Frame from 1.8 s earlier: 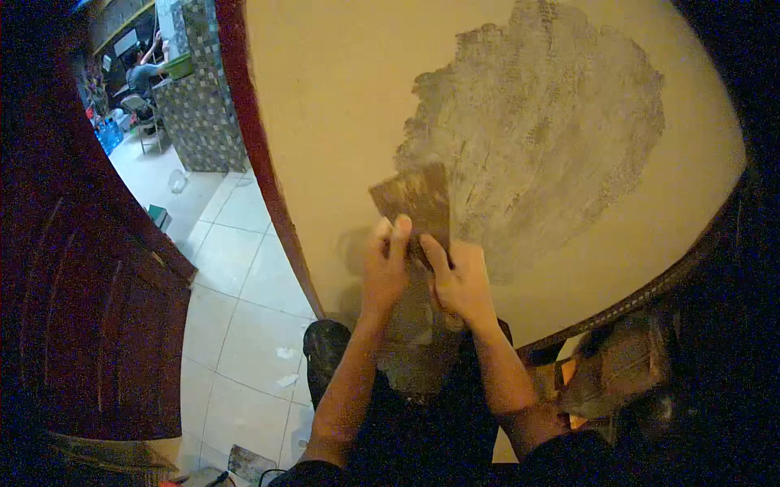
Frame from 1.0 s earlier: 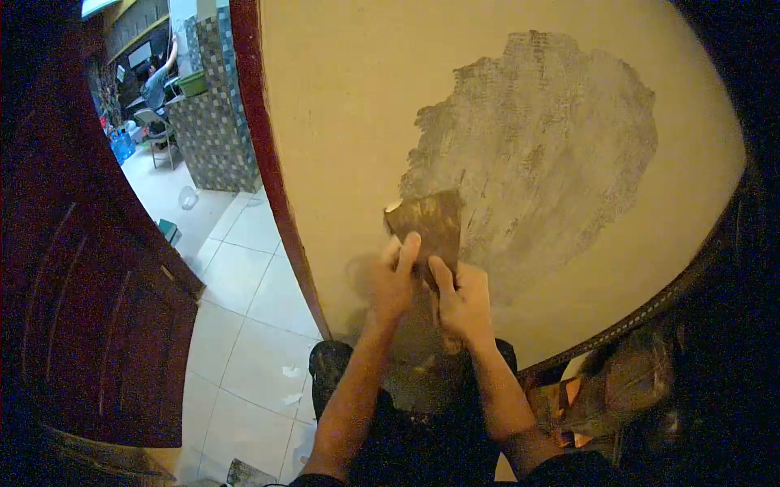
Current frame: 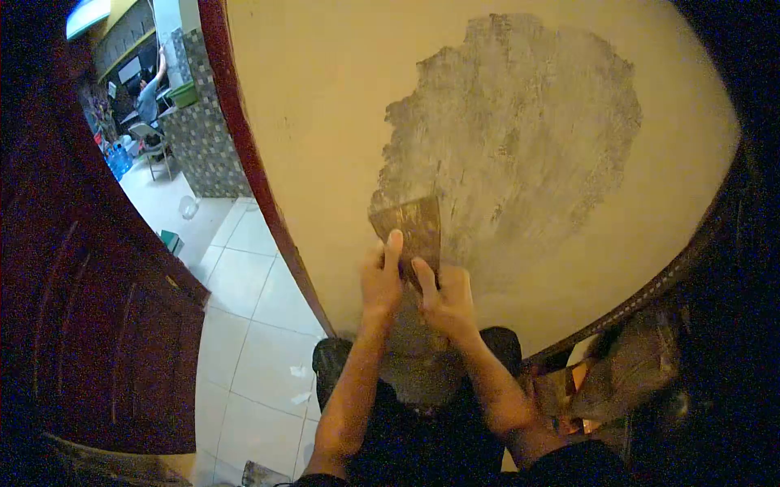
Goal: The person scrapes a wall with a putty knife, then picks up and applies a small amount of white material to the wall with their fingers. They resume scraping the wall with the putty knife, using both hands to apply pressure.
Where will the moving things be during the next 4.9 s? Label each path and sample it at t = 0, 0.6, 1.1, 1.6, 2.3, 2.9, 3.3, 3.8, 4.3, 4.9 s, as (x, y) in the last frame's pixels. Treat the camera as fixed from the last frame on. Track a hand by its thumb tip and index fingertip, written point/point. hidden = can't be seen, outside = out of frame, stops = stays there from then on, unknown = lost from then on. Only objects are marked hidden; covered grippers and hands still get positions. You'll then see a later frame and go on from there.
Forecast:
wide metal putty knife with wooden handle: (414, 240) (411, 225) (397, 211) (413, 229) (410, 228) (399, 210) (416, 258) (564, 277) (584, 263) (567, 269)
left hand: (396, 233)/(399, 256) (391, 218)/(399, 249) (377, 198)/(392, 230) (395, 227)/(397, 252) (391, 220)/(397, 245) (381, 202)/(387, 230) (404, 247)/(405, 271) (548, 280)/(540, 282) (565, 305)/(581, 268) (566, 278)/(551, 285)
right hand: (415, 260)/(420, 279) (414, 254)/(421, 273) (398, 237)/(404, 250) (412, 251)/(414, 271) (407, 251)/(410, 265) (403, 232)/(402, 253) (417, 305)/(423, 294) (545, 324)/(573, 302) (565, 308)/(583, 285) (546, 315)/(562, 292)

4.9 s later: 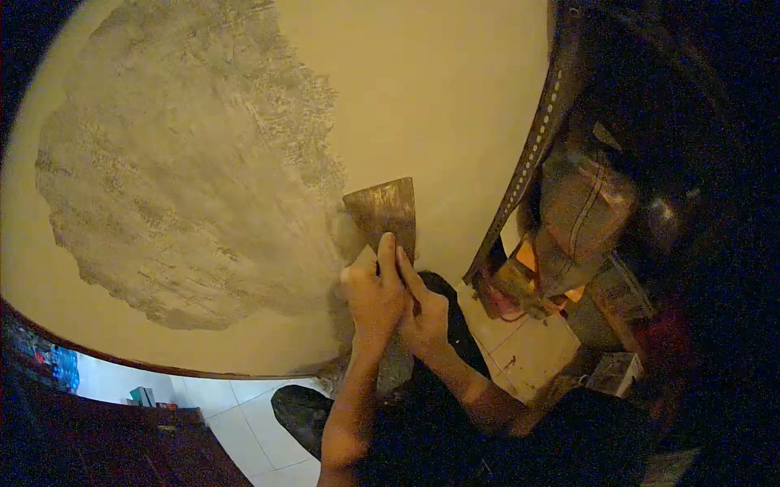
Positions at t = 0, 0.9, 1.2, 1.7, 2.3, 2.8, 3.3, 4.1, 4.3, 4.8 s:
wide metal putty knife with wooden handle: (389, 226) (381, 192) (387, 215) (387, 210) (386, 201) (384, 196) (380, 188) (381, 182) (380, 171) (383, 145)
left hand: (390, 243)/(382, 256) (390, 215)/(379, 219) (387, 226)/(390, 239) (387, 224)/(388, 248) (387, 216)/(390, 243) (382, 207)/(389, 239) (383, 201)/(388, 233) (383, 194)/(390, 232) (379, 187)/(387, 222) (388, 158)/(399, 186)
right hand: (399, 292)/(402, 253) (386, 266)/(399, 217) (394, 288)/(406, 237) (387, 283)/(407, 234) (391, 279)/(407, 227) (395, 276)/(404, 227) (393, 272)/(401, 221) (398, 271)/(401, 219) (394, 268)/(402, 214) (402, 254)/(405, 198)

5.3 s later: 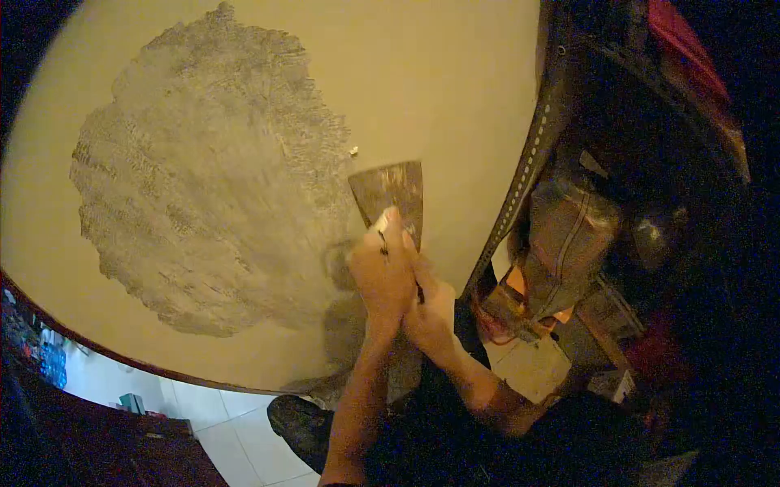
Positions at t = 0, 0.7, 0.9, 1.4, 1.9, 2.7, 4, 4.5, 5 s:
wide metal putty knife with wooden handle: (391, 203) (396, 196) (397, 211) (396, 206) (387, 208) (388, 176) (388, 149) (394, 189) (395, 191)
left hand: (395, 211)/(392, 240) (397, 201)/(404, 239) (399, 212)/(399, 249) (396, 209)/(399, 249) (392, 216)/(393, 249) (392, 184)/(390, 224) (402, 160)/(401, 208) (395, 197)/(398, 240) (395, 198)/(395, 236)
right hand: (405, 278)/(410, 233) (404, 273)/(412, 228) (399, 284)/(413, 240) (405, 280)/(412, 238) (401, 287)/(402, 244) (401, 267)/(406, 220) (395, 242)/(407, 191) (407, 275)/(411, 243) (408, 271)/(413, 229)

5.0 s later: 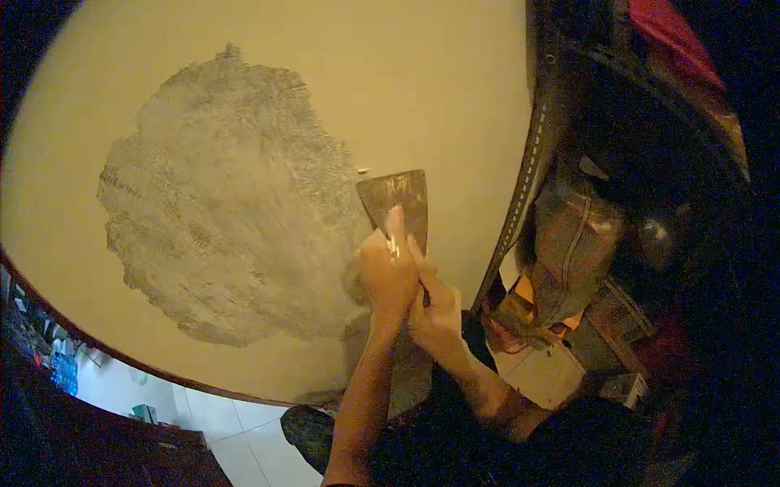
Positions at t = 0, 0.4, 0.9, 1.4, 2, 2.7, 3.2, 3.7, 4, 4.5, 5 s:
wide metal putty knife with wooden handle: (397, 206) (401, 205) (400, 196) (396, 185) (384, 146) (380, 168) (373, 155) (361, 104) (352, 87) (333, 40) (321, 45)
left hand: (397, 212)/(399, 247) (403, 209)/(403, 247) (402, 202)/(401, 243) (395, 193)/(402, 234) (383, 158)/(392, 205) (379, 174)/(386, 217) (375, 155)/(383, 203) (359, 103)/(380, 165) (352, 88)/(374, 144) (329, 37)/(354, 100) (319, 43)/(343, 111)
right hand: (412, 280)/(415, 240) (419, 281)/(420, 240) (420, 275)/(421, 231) (420, 265)/(417, 221) (409, 240)/(410, 187) (413, 257)/(402, 212) (404, 252)/(403, 198) (397, 212)/(390, 145) (392, 194)/(385, 127) (376, 146)/(367, 78) (365, 154)/(356, 83)

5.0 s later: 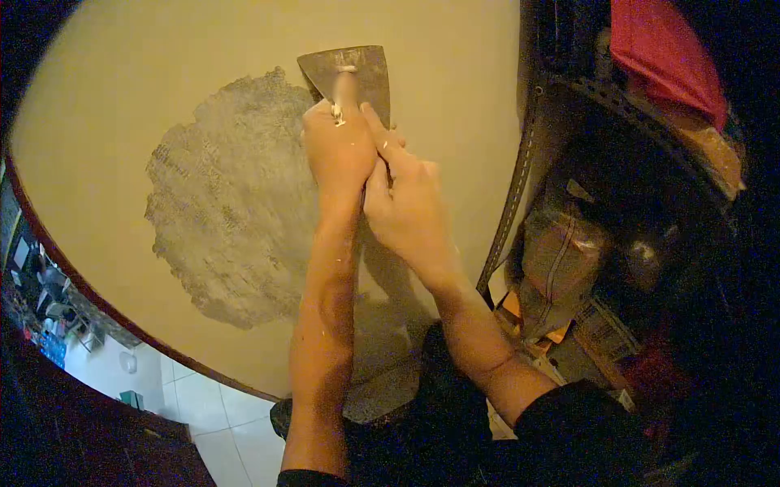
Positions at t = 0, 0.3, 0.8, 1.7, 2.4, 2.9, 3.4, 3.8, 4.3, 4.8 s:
wide metal putty knife with wooden handle: (350, 77) (357, 104) (362, 125) (365, 108) (348, 114) (483, 184) (338, 134) (323, 147) (339, 144) (341, 139)
left hand: (349, 75)/(361, 128) (359, 105)/(365, 154) (362, 122)/(378, 161) (360, 114)/(367, 148) (342, 113)/(344, 140) (568, 238)/(538, 240) (349, 129)/(357, 131) (338, 168)/(350, 168) (355, 171)/(366, 172) (367, 164)/(375, 169)
right hand: (376, 161)/(373, 108) (382, 183)/(380, 132) (389, 198)/(382, 156) (386, 175)/(382, 132) (368, 176)/(361, 132) (424, 239)/(432, 172) (471, 390)/(539, 305) (605, 476)/(608, 485) (655, 475)/outside (618, 455)/(623, 473)

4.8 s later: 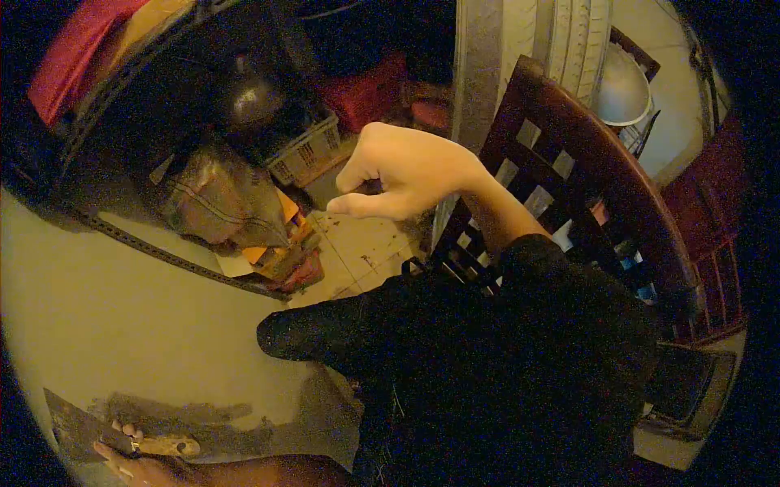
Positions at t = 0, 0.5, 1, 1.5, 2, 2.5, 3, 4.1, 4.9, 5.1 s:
wide metal putty knife with wooden handle: (88, 431) (81, 421) (79, 421) (101, 411) (114, 425) (91, 423) (67, 434) (147, 413) (195, 448) (200, 449)
left hand: (100, 417)/(106, 405) (98, 403)/(107, 393) (96, 405)/(107, 396) (119, 422)/(114, 416) (116, 431)/(128, 418) (94, 430)/(123, 433) (71, 440)/(99, 443) (300, 410)/(297, 407) (221, 437)/(233, 434) (220, 440)/(237, 434)
right hand: (339, 211)/(382, 188) (377, 175)/(424, 161) (363, 177)/(405, 166) (216, 305)/(227, 282) (184, 437)/(174, 424) (131, 425)/(103, 397) (113, 437)/(82, 417) (182, 404)/(156, 397) (234, 424)/(200, 426) (242, 423)/(201, 423)

